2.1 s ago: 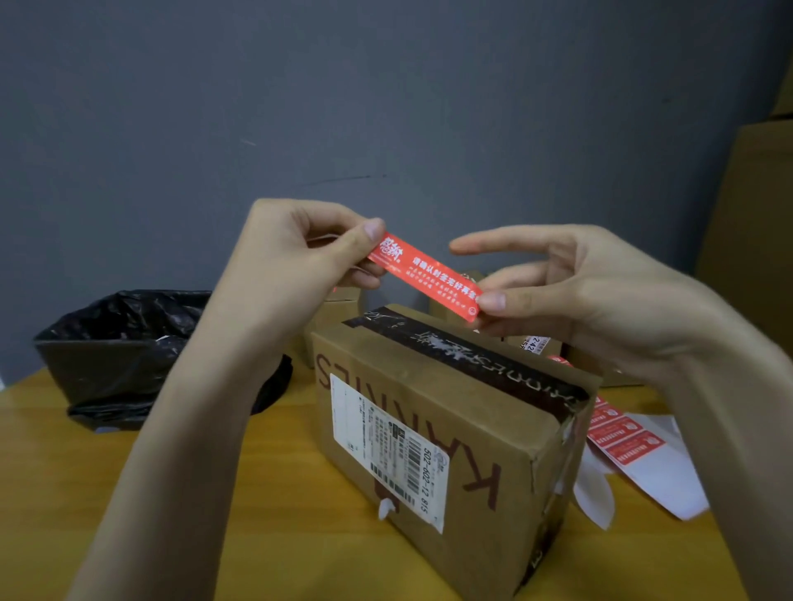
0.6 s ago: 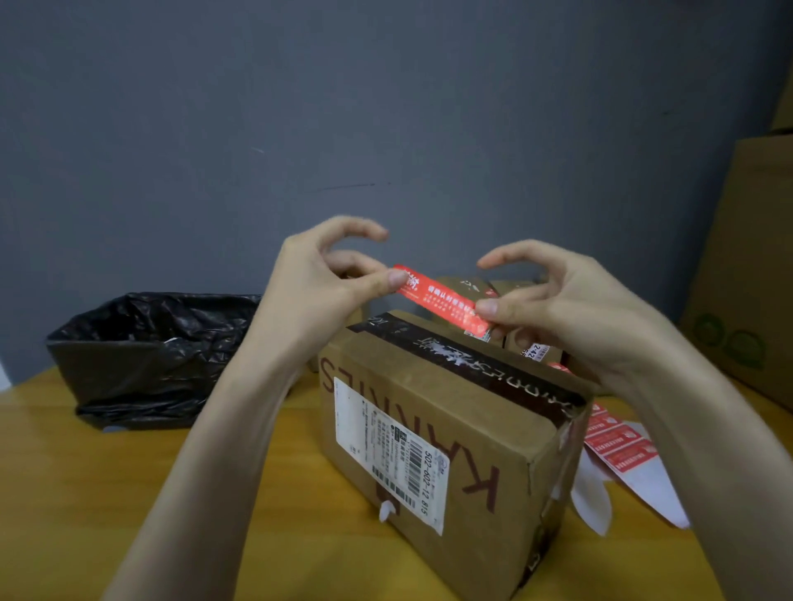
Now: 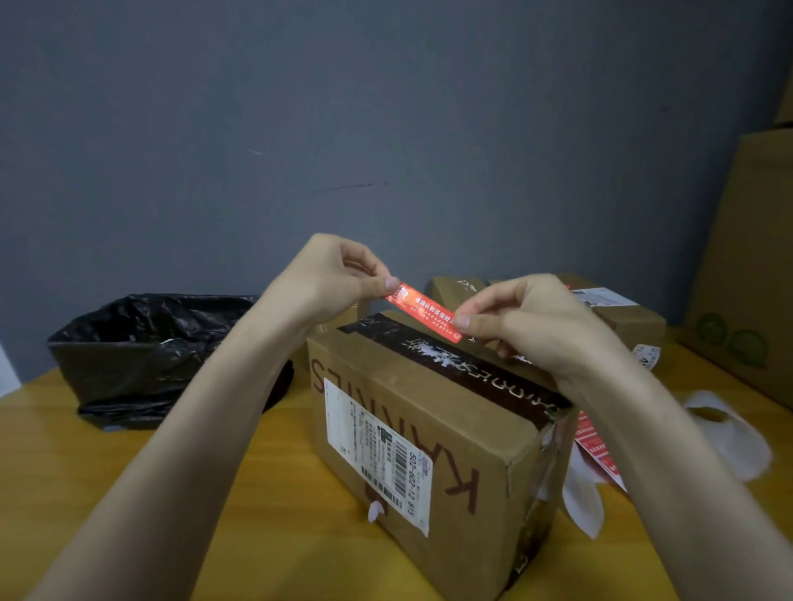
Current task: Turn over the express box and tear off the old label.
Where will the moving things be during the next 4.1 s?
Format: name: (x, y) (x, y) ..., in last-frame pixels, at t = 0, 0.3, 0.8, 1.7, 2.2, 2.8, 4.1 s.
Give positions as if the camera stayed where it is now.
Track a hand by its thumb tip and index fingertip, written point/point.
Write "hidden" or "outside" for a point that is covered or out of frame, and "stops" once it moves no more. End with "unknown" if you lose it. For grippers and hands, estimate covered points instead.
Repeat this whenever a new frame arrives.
red label sticker: (425, 311) (428, 330) (424, 344) (431, 330) (422, 343) (422, 352) (432, 355)
left hand: (404, 279)/(393, 287) (408, 307)/(395, 299) (402, 320)/(389, 299) (399, 317)/(415, 304) (405, 311)/(390, 327) (407, 325)/(391, 316) (342, 304)/(344, 293)
right hand: (444, 322)/(449, 323) (444, 331)/(466, 295) (435, 342)/(460, 322) (441, 325)/(464, 303) (436, 341)/(458, 323) (433, 353)/(458, 337) (451, 347)/(456, 363)

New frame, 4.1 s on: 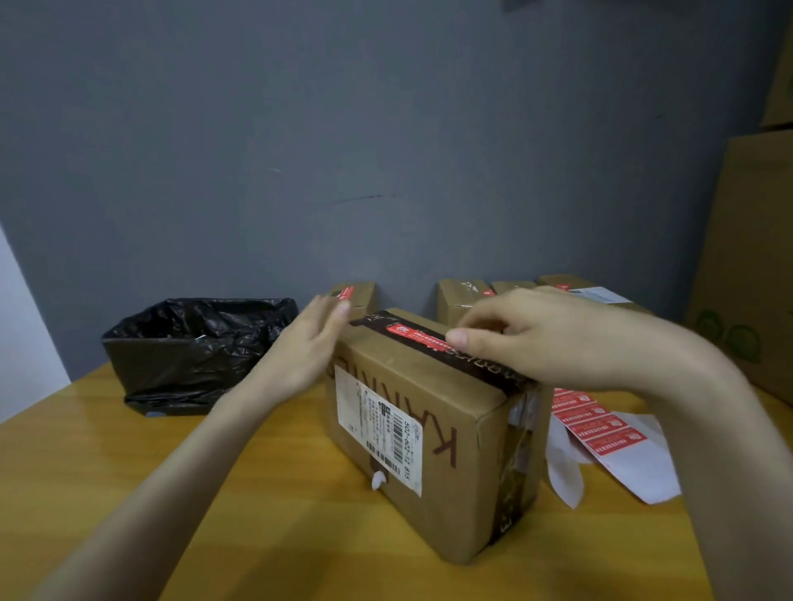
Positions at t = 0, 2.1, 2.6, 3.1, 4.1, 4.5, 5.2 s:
KARRIES cardboard box: (434, 424) (459, 360) (445, 378) (435, 435) (406, 425) (438, 442) (437, 434)
red label sticker: (419, 337) hidden hidden hidden (367, 494) hidden hidden
worn red label sticker: hidden (470, 320) (465, 307) (425, 331) (403, 333) (440, 334) (429, 339)
left hand: (348, 300)/(351, 291) (408, 296)/(363, 269) (398, 281)/(347, 288) (411, 315)/(399, 277) (379, 366)/(370, 321) (403, 367)/(389, 321) (394, 372)/(388, 320)
right hand: (430, 328)/(442, 346) (520, 268)/(500, 296) (482, 284)/(479, 298) (422, 352)/(411, 358) (427, 353)/(417, 333) (401, 350)/(401, 346) (460, 356)/(450, 339)

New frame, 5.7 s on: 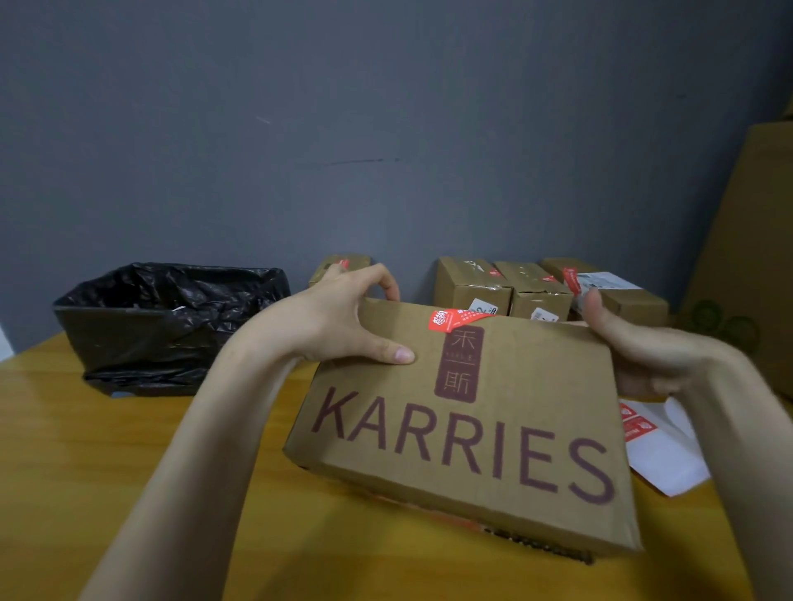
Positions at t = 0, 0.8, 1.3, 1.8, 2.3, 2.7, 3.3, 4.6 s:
KARRIES cardboard box: (465, 419) (448, 377) (448, 373) (448, 375) (446, 373) (447, 372) (438, 374) (445, 373)
worn red label sticker: (456, 320) (438, 300) (426, 298) (439, 296) (449, 292) (460, 329) stops
left hand: (416, 353)/(404, 301) (405, 277)/(409, 278) (405, 276)/(409, 276) (405, 276)/(410, 277) (405, 275)/(409, 278) (407, 277)/(412, 278) (433, 273)/(436, 279) (420, 276)/(439, 289)
right hand: (622, 327)/(514, 359) (443, 324)/(426, 300) (430, 298)/(430, 297) (432, 275)/(440, 282) (423, 298)/(438, 288) (446, 238)/(454, 247) (425, 274)/(440, 291) (475, 278)/(473, 296)

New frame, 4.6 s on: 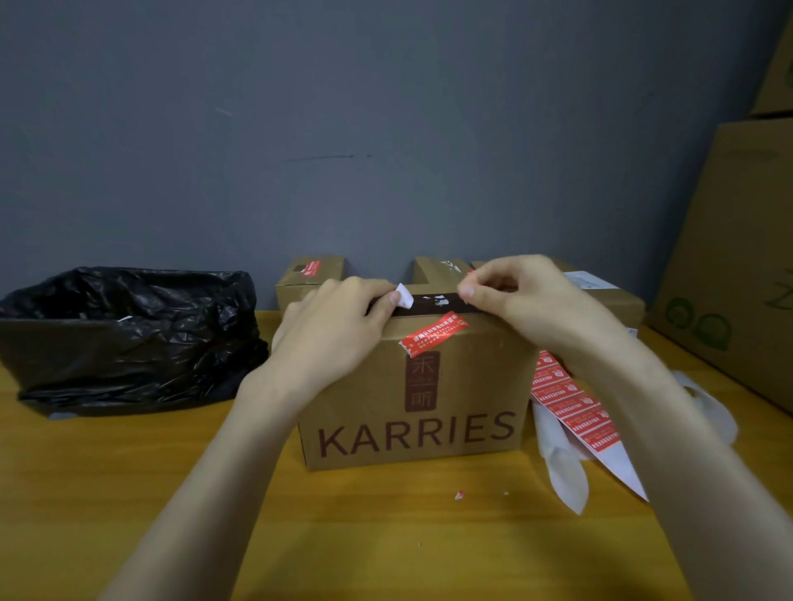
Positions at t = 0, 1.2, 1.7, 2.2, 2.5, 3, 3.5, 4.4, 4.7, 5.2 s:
worn red label sticker: (432, 333) (428, 333) (429, 331) (426, 334) (425, 335) (424, 328) (463, 261) (435, 274) (429, 273) (436, 266)
left hand: (391, 280)/(412, 294) (395, 281)/(409, 295) (393, 281)/(411, 298) (392, 282)/(408, 294) (393, 281)/(408, 292) (393, 281)/(403, 300) (409, 255)/(424, 268) (432, 273)/(430, 279) (426, 275)/(429, 278) (422, 255)/(428, 248)
right hand: (450, 282)/(447, 301) (426, 318)/(435, 290) (421, 318)/(428, 315) (421, 321)/(430, 323) (414, 325)/(426, 331) (412, 314)/(427, 327) (440, 258)/(444, 266) (437, 245)/(426, 264) (431, 263)/(418, 261) (421, 272)/(421, 261)

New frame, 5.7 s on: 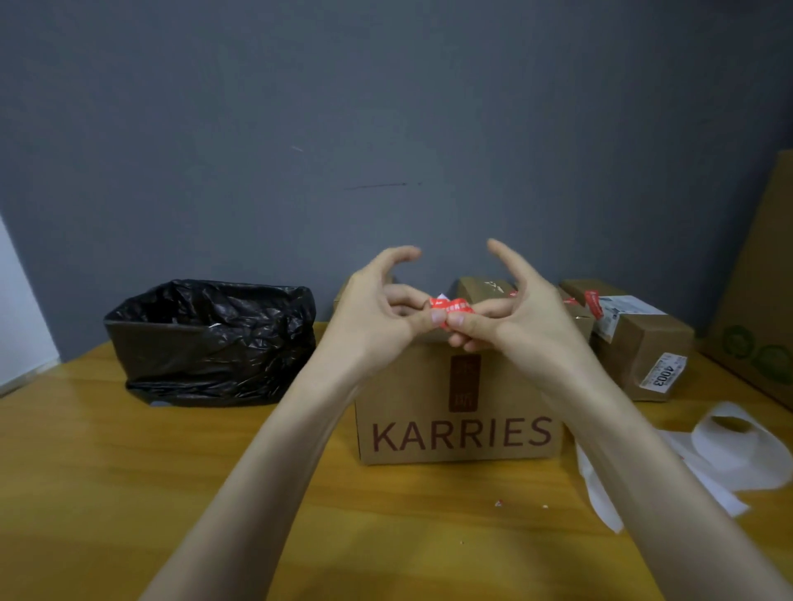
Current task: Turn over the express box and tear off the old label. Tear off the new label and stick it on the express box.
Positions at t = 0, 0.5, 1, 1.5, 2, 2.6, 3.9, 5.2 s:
worn red label sticker: (450, 311) (332, 273) (220, 294) (214, 296) (218, 307) hidden hidden hidden
white backing strip of red labels: (688, 461) (688, 461) (688, 461) (688, 461) (688, 461) (688, 461) (681, 439) (680, 480)
red label sticker: hidden hidden hidden hidden hidden hidden (674, 453) (634, 374)
left hand: (449, 310)/(429, 250) (332, 275)/(319, 265) (210, 298)/(204, 292) (217, 293)/(215, 297) (207, 293)/(209, 295) (280, 274)/(291, 260) (636, 419)/(645, 421) (630, 389)/(628, 382)
right hand: (444, 315)/(486, 235) (355, 292)/(380, 273) (254, 302)/(250, 293) (256, 293)/(248, 294) (266, 285)/(250, 287) (340, 258)/(317, 251) (665, 428)/(677, 447) (635, 397)/(618, 387)

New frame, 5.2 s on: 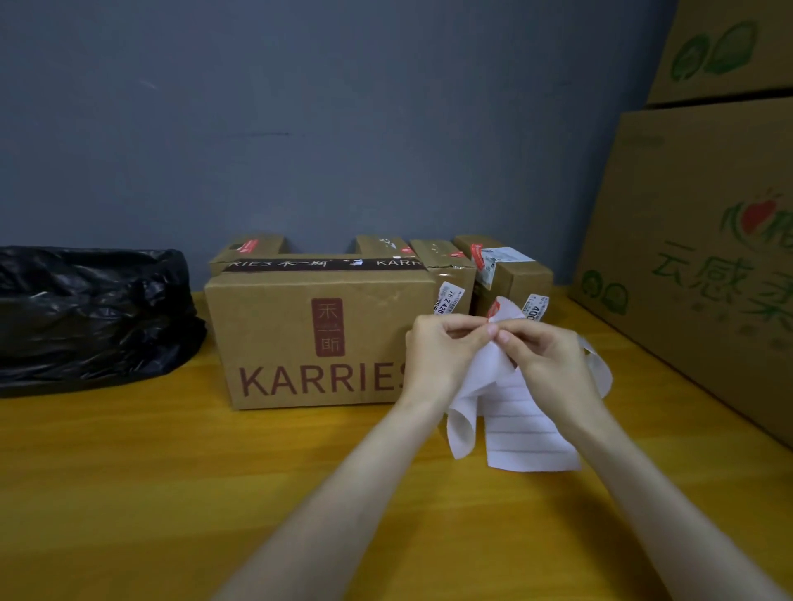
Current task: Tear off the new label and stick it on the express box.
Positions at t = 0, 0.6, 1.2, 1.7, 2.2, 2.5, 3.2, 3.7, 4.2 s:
white backing strip of red labels: (518, 394) (508, 399) (508, 404) (505, 416) (497, 408) (499, 402) (492, 407) stops
red label sticker: (494, 310) (494, 323) (497, 326) (500, 329) (484, 331) (462, 295) (464, 244) (400, 185) (319, 221)
left hand: (491, 324)/(491, 319) (498, 327)/(495, 321) (484, 320)/(486, 327) (483, 312)/(495, 323) (464, 322)/(489, 327) (439, 280)/(453, 273) (498, 267)/(497, 265) (394, 197)/(364, 190) (293, 217)/(287, 203)
right hand: (495, 331)/(480, 323) (495, 327)/(489, 322) (491, 330)/(484, 324) (506, 296)/(482, 329) (502, 339)/(495, 345) (518, 350)/(518, 354) (511, 252)/(487, 256) (440, 173)/(426, 193) (351, 197)/(355, 227)

